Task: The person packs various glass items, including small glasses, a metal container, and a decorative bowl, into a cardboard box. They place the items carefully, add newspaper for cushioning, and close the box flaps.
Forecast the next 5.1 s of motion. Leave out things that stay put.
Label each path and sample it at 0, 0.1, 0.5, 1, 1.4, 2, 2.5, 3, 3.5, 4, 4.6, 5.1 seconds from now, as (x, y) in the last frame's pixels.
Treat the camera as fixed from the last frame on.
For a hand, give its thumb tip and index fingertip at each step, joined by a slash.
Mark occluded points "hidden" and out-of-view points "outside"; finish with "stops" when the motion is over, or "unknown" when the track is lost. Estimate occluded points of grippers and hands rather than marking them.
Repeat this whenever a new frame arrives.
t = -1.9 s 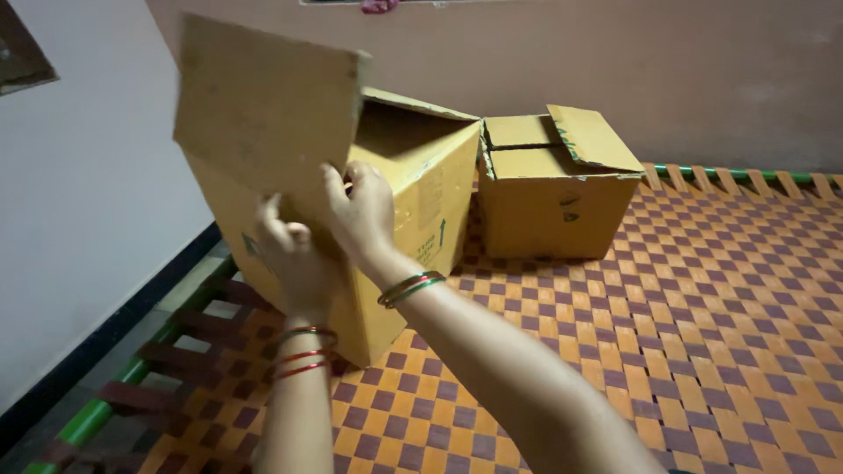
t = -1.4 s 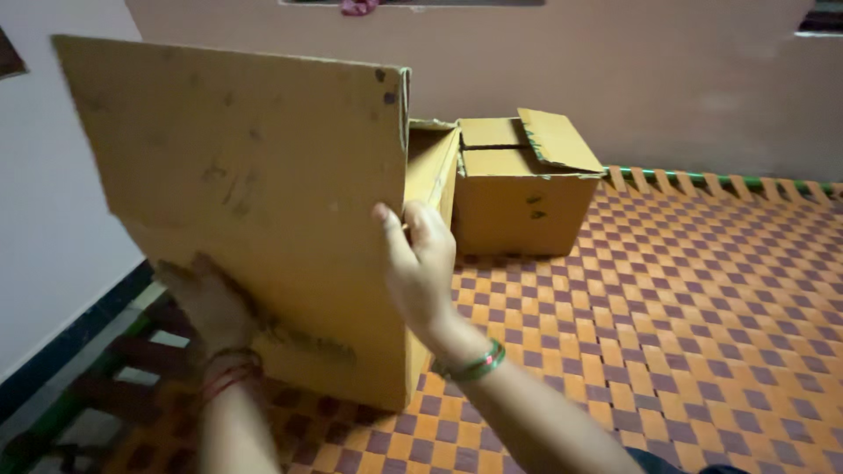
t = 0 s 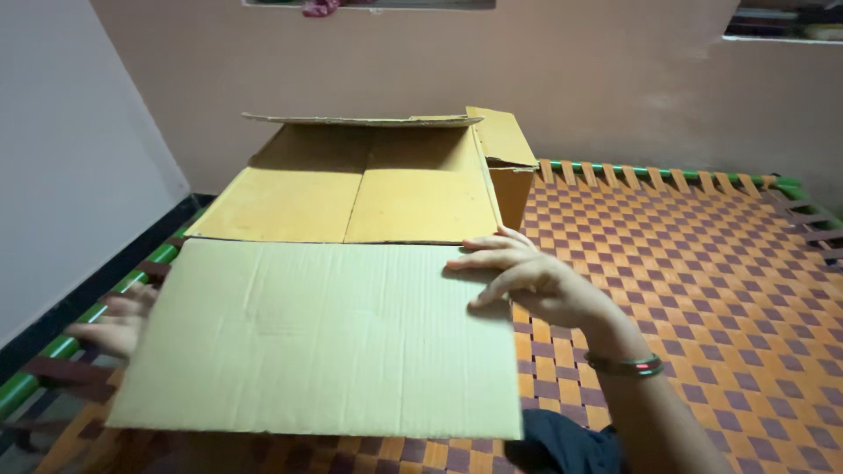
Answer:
large cardboard box: (345, 270) (338, 275) (355, 267) (384, 257) (381, 248) (362, 245) (368, 233) (360, 239) (368, 275) (366, 260) (377, 263) (367, 264)
left hand: (95, 303)/(91, 309) (49, 288)/(50, 284) (305, 337)/(276, 235) (333, 300)/(355, 256) (400, 331)/(354, 259) (408, 348)/(352, 278) (416, 339)/(355, 279) (412, 333)/(352, 270) (365, 251)/(346, 237) (373, 252)/(358, 211) (157, 112)/(151, 104) (207, 220)/(230, 273)
right hand: (500, 300)/(479, 302) (507, 317)/(477, 309) (468, 330)/(457, 236) (490, 300)/(471, 251) (462, 297)/(473, 247) (446, 145)/(462, 93) (447, 142)/(467, 122) (429, 178)/(445, 150) (415, 276)/(391, 218) (551, 136)/(548, 121) (525, 226)/(531, 213) (517, 235)/(516, 215)

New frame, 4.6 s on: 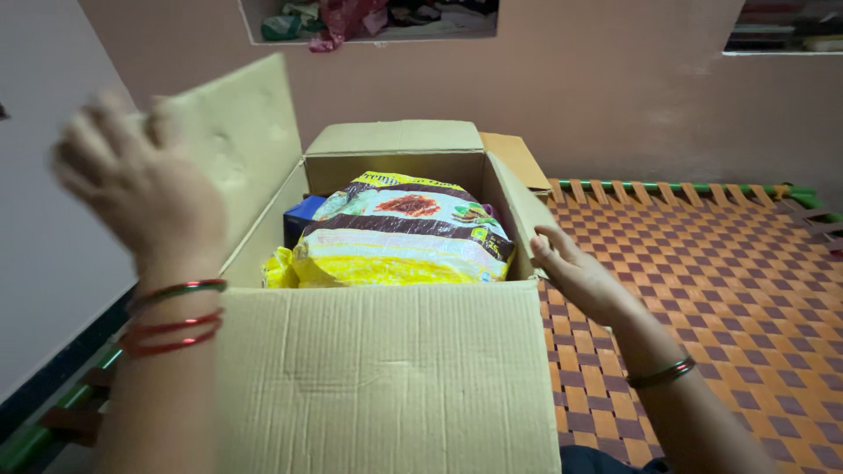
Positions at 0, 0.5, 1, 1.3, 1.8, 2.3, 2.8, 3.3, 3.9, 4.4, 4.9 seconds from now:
large cardboard box: (382, 290) (376, 290) (377, 287) (350, 278) stops
yellow printed plastic sack: (399, 237) (399, 237) (399, 237) (399, 237) (396, 212) (376, 195) (367, 197) (367, 193) (370, 186) (371, 164) (395, 175)
left hand: (175, 146)/(170, 138) (221, 245)/(242, 296) (228, 251)/(214, 255) (379, 183)/(360, 162) (401, 204)/(370, 177) (385, 242)/(379, 187) (363, 219)/(362, 200) (351, 228)/(342, 198) (351, 209)/(356, 173) (375, 197)/(354, 164) (364, 222)/(356, 172)
right hand: (532, 246)/(538, 232) (525, 255)/(524, 234) (505, 260)/(514, 213) (454, 271)/(436, 213) (456, 280)/(400, 223) (455, 198)/(428, 170) (417, 229)/(376, 191) (405, 202)/(402, 182) (421, 178)/(418, 170) (438, 157)/(432, 149) (453, 175)/(445, 162)

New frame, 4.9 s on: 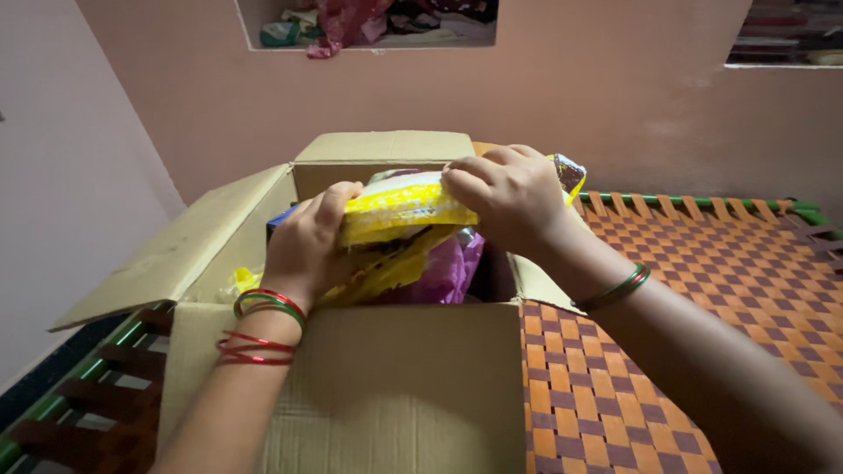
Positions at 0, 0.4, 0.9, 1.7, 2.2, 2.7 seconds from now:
yellow printed plastic sack: (414, 217) (472, 190) (510, 211) (505, 239) (503, 251) (681, 274)
left hand: (363, 242)/(355, 190) (412, 210)/(402, 158) (432, 218)/(446, 179) (480, 286)/(486, 222) (476, 212)/(410, 220) (696, 217)/(599, 196)
right hand: (459, 193)/(452, 180) (520, 156)/(522, 141) (538, 208)/(620, 144) (570, 286)/(570, 261) (587, 301)/(594, 284) (730, 347)/(790, 334)

